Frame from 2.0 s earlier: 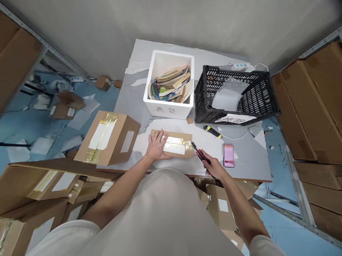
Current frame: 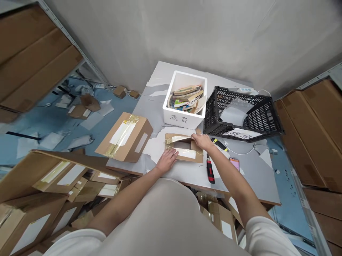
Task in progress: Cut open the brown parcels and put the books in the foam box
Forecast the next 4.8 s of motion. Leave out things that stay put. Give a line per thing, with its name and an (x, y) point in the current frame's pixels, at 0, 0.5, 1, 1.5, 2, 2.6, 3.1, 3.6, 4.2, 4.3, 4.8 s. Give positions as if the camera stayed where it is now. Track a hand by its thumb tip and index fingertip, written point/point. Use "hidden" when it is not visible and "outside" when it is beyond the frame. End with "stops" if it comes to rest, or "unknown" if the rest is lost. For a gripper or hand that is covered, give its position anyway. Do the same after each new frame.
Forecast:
left hand: (176, 160)/(178, 154) (176, 159)/(180, 153) (175, 158)/(180, 153) (173, 159)/(179, 155) (168, 161)/(173, 137) (165, 151)/(173, 140) (179, 156)/(179, 152) (173, 164)/(167, 140) (176, 164)/(173, 145) (176, 165)/(173, 143) (175, 165)/(171, 138)
right hand: (192, 138)/(193, 138) (190, 141)/(191, 138) (167, 142)/(167, 142) (178, 129)/(178, 125) (186, 159)/(186, 148) (195, 168)/(189, 161) (192, 149)/(190, 150) (198, 156)/(206, 146) unknown

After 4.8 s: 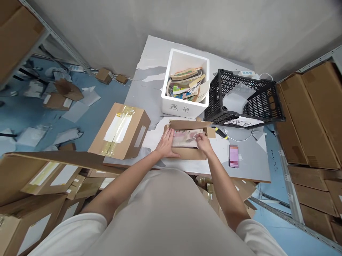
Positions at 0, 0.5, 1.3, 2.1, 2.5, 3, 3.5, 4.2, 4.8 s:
small brown cardboard parcel: (188, 141) (161, 137) stops
book with fruit cover titled Beautiful: (187, 136) (207, 138) (193, 141) (210, 137) (197, 131) (196, 142) (194, 134) (192, 136) (187, 132)
white foam wrapping sheet: (186, 141) (186, 142) (145, 132) (135, 117) (139, 110) (146, 130) stops
left hand: (180, 158)/(173, 130) (181, 160)/(175, 140) (128, 138)/(130, 138) (138, 132)/(137, 124) (163, 145)/(156, 126) (167, 150)/(174, 146) (163, 156)/(171, 143) (164, 154)/(168, 144) (155, 149)/(163, 147)
right hand: (197, 139)/(196, 137) (207, 160)/(203, 160) (209, 145)/(204, 140) (227, 147)/(224, 143) (216, 141)/(213, 135) (240, 122)/(227, 116) (216, 110)/(214, 116) (227, 110)/(216, 113) (211, 112)/(210, 116)

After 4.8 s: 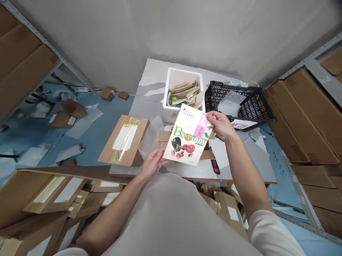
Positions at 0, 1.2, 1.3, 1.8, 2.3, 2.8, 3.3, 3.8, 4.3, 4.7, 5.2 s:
small brown cardboard parcel: (167, 138) (167, 138) (167, 138) (167, 138) (196, 141) (194, 149) (193, 150) (211, 152) (243, 173) (292, 244) (282, 253)
book with fruit cover titled Beautiful: (189, 135) (192, 91) (191, 91) (186, 93) stops
white foam wrapping sheet: (151, 137) (151, 137) (151, 137) (151, 137) (151, 137) (153, 140) (159, 147) (168, 151) (196, 166) (216, 177) (207, 199)
left hand: (162, 150)/(168, 150) (163, 146)/(162, 145) (163, 148)/(161, 147) (167, 166)/(155, 156) (179, 160)/(176, 155) (171, 158)/(170, 147) (168, 156)/(167, 161) (191, 162)/(184, 152) unknown
right hand: (207, 114)/(207, 118) (202, 88)/(201, 85) (199, 90)/(198, 87) (227, 123)/(225, 120) (206, 155)/(205, 151) (206, 162)/(210, 155) (204, 165)/(206, 160) (214, 171)/(225, 165) (259, 196)/(265, 186) outside outside

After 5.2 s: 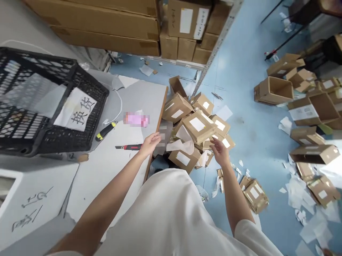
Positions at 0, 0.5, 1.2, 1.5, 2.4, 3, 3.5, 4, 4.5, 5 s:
taped brown cardboard parcel: outside outside outside outside (96, 192) (98, 192) (108, 189) (110, 187) (103, 193) (112, 185)
left hand: (163, 139)/(161, 133) outside outside outside (80, 245)/(73, 237) (76, 246)/(74, 239) (71, 239)/(85, 225) (104, 234)/(107, 223) (72, 243)/(85, 251) (107, 234)/(105, 225)
right hand: (212, 145)/(213, 140) (139, 142)/(135, 137) outside (53, 237)/(62, 221) (118, 182)/(111, 168) (103, 179)/(105, 171) (95, 174)/(105, 169) (127, 176)/(122, 172) (89, 177)/(108, 172) (125, 176)/(115, 170)

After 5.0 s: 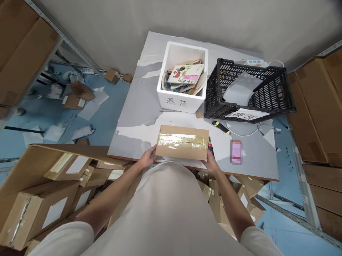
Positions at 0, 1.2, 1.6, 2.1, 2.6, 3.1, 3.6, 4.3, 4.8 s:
red and black utility knife: (211, 146) (211, 146) (211, 146) (211, 146) (211, 148) (215, 148) (215, 148) (210, 150) (164, 138)
left hand: (160, 155)/(161, 147) (161, 153)/(161, 148) (161, 138)/(157, 145) (166, 140)/(163, 132) (174, 148)/(173, 138) (174, 147)/(174, 138) (152, 147)/(150, 138) (166, 148)/(168, 145) (167, 151)/(170, 144)
right hand: (197, 159)/(199, 148) (196, 160)/(196, 150) (204, 142)/(201, 149) (203, 141)/(200, 145) (209, 154)/(212, 148) (227, 156)/(234, 155) (203, 158)/(204, 146) (209, 154)/(214, 146) (182, 143)/(168, 135)

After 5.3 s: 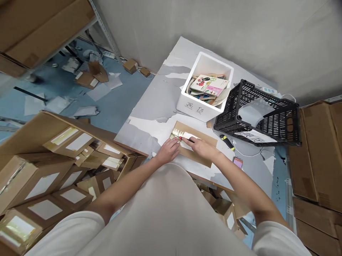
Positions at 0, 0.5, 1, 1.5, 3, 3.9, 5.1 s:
taped brown cardboard parcel: (193, 144) (193, 144) (193, 144) (193, 145) (194, 145) (190, 139) (188, 139)
red and black utility knife: (186, 141) (193, 145) (236, 164) (227, 165) (218, 189) (223, 150) (205, 169)
left hand: (178, 151)/(182, 146) (179, 152)/(181, 145) (180, 153)/(181, 145) (188, 160)/(188, 137) (188, 156)/(188, 137) (171, 130)/(169, 130) (187, 118)/(189, 116)
right hand: (195, 145)/(182, 138) (203, 149)/(189, 143) (244, 174)/(234, 161) (227, 171)/(226, 162) (217, 190)/(215, 177) (222, 148)/(222, 148) (207, 166)/(205, 164)

